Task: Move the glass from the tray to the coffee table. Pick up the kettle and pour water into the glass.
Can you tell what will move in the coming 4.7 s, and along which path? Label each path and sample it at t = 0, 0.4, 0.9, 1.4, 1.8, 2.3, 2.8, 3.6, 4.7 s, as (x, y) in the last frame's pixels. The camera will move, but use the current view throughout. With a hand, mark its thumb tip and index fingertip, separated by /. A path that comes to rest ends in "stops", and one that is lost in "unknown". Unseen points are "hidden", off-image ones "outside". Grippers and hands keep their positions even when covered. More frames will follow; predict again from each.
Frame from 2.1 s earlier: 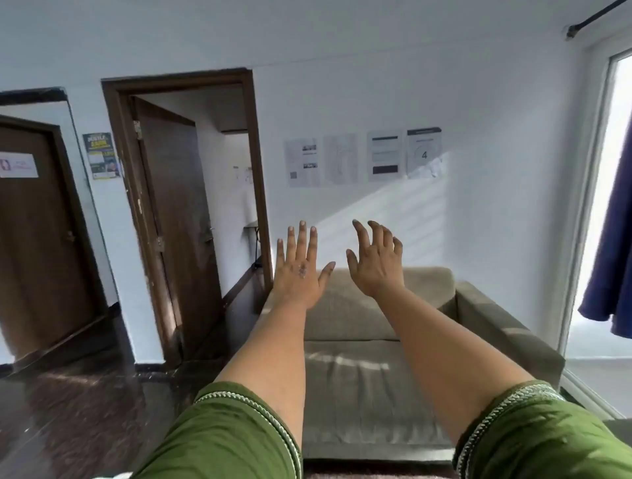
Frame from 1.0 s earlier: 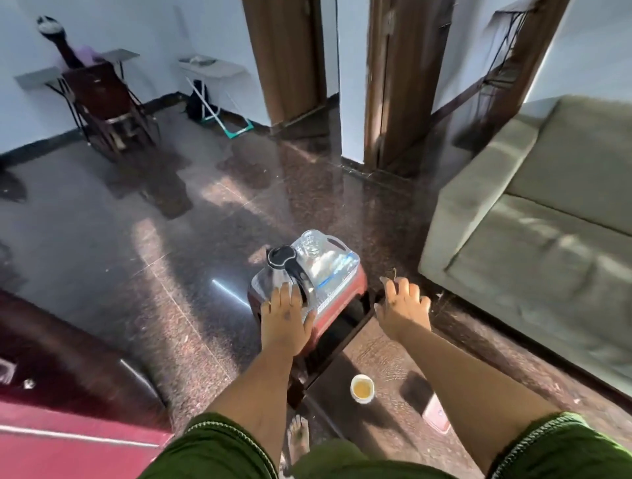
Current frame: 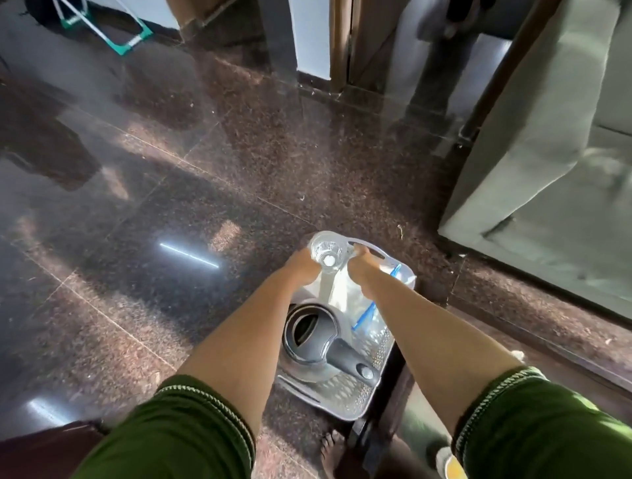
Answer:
clear drinking glass: (329, 252) (328, 250) (378, 255) outside outside outside stops
steel kettle with black handle: (318, 342) (318, 342) (318, 342) (318, 342) (318, 342) (318, 342) (318, 342) (318, 342) (311, 330)
left hand: (313, 266)/(311, 265) (319, 262)/(317, 250) (373, 268)/(368, 255) outside outside outside outside outside (329, 373)/(288, 355)
right hand: (357, 263)/(357, 246) (344, 267)/(343, 241) (393, 272)/(397, 246) outside outside outside outside outside (356, 381)/(355, 352)

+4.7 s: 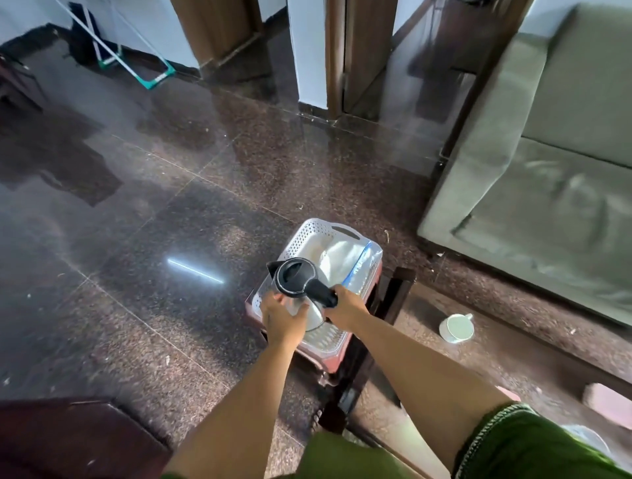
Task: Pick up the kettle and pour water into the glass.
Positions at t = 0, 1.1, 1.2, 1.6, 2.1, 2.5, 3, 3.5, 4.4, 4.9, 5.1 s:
steel kettle with black handle: (300, 291) (350, 309) (385, 330) outside outside outside outside outside outside stops
left hand: (308, 303)/(280, 294) (395, 372)/(325, 312) (436, 408)/(369, 338) outside outside outside outside outside outside stops
right hand: (329, 311)/(329, 294) (399, 351)/(410, 340) (448, 391)/(462, 380) outside outside outside outside outside outside outside outside

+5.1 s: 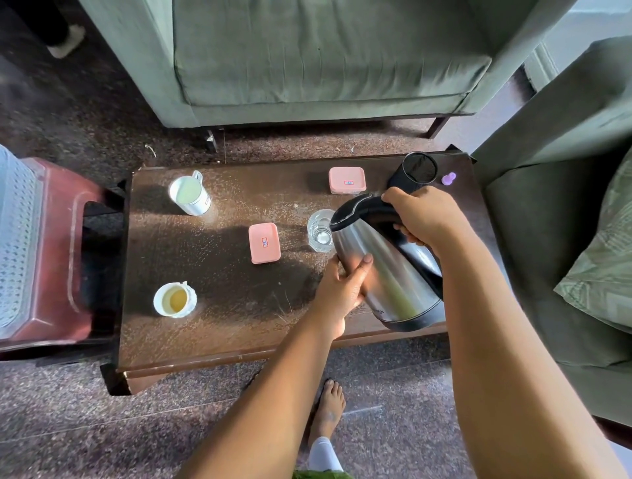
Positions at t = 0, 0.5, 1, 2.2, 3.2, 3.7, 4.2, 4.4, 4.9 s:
left hand: (371, 256)/(358, 254) (369, 252)/(359, 251) (369, 252)/(362, 253) (368, 251)/(360, 249) (374, 252)/(366, 250) (376, 253)/(369, 252) (376, 253)/(368, 250) (377, 253)/(369, 253) (379, 254)/(373, 253)
right hand: (388, 191)/(397, 228) (381, 188)/(392, 221) (381, 188)/(390, 219) (380, 183)/(390, 215) (383, 179)/(394, 213) stops

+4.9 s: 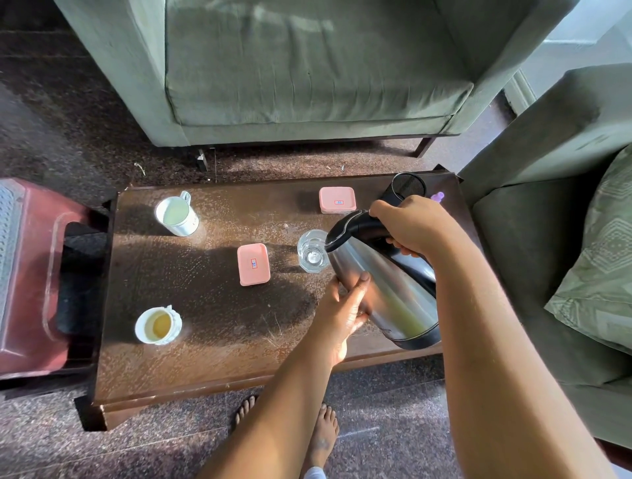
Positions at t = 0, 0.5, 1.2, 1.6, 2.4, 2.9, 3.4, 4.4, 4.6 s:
steel kettle with black handle: (383, 279) (382, 281) (381, 279) (378, 279) (376, 278) (375, 278) (373, 278) (374, 287) (372, 288)
left hand: (370, 276)/(364, 275) (369, 278)/(362, 276) (367, 274)/(360, 272) (364, 276)/(358, 272) (362, 274)/(355, 272) (362, 273)/(357, 273) (358, 275)/(352, 273) (358, 280)/(353, 277) (356, 279)/(351, 278)
right hand: (374, 204)/(387, 237) (373, 206)/(386, 240) (372, 203)/(384, 237) (369, 205)/(382, 238) (364, 205)/(379, 239) (365, 205)/(380, 239) (362, 208)/(376, 239) (368, 214)/(381, 246) (365, 216)/(378, 249)

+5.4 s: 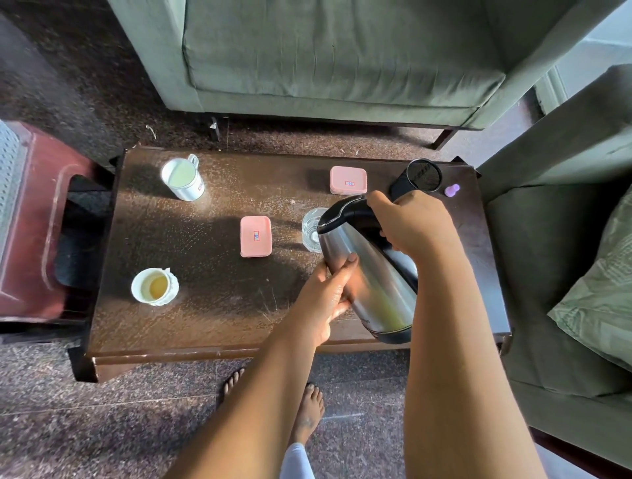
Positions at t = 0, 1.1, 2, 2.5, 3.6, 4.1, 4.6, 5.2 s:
steel kettle with black handle: (368, 269) (377, 264) (378, 263) (378, 263) (377, 259) stops
left hand: (357, 257)/(352, 257) (363, 253)/(358, 256) (366, 251)/(360, 254) (364, 251)/(360, 253) (364, 248)/(362, 253) stops
right hand: (376, 192)/(385, 228) (378, 182)/(389, 221) (379, 183)/(390, 222) (379, 184)/(389, 218) (379, 179)/(388, 212) stops

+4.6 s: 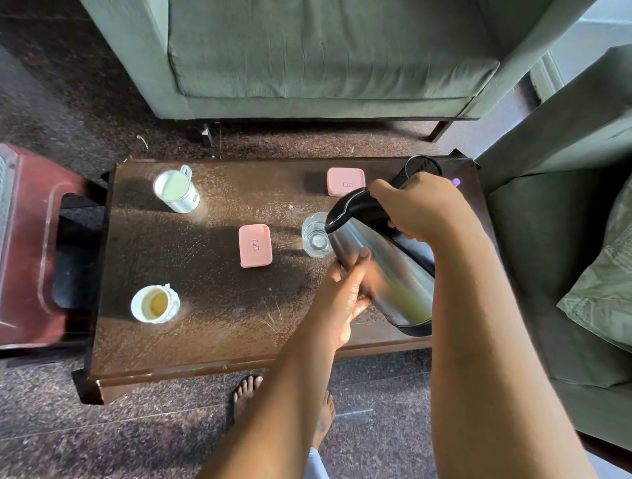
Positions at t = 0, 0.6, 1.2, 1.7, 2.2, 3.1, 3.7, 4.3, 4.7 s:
right hand: (378, 182)/(391, 215) (377, 182)/(391, 212) (376, 182)/(390, 213) (374, 187)/(389, 216) (371, 185)/(388, 213) (368, 186)/(384, 215) (366, 185)/(382, 215) stops

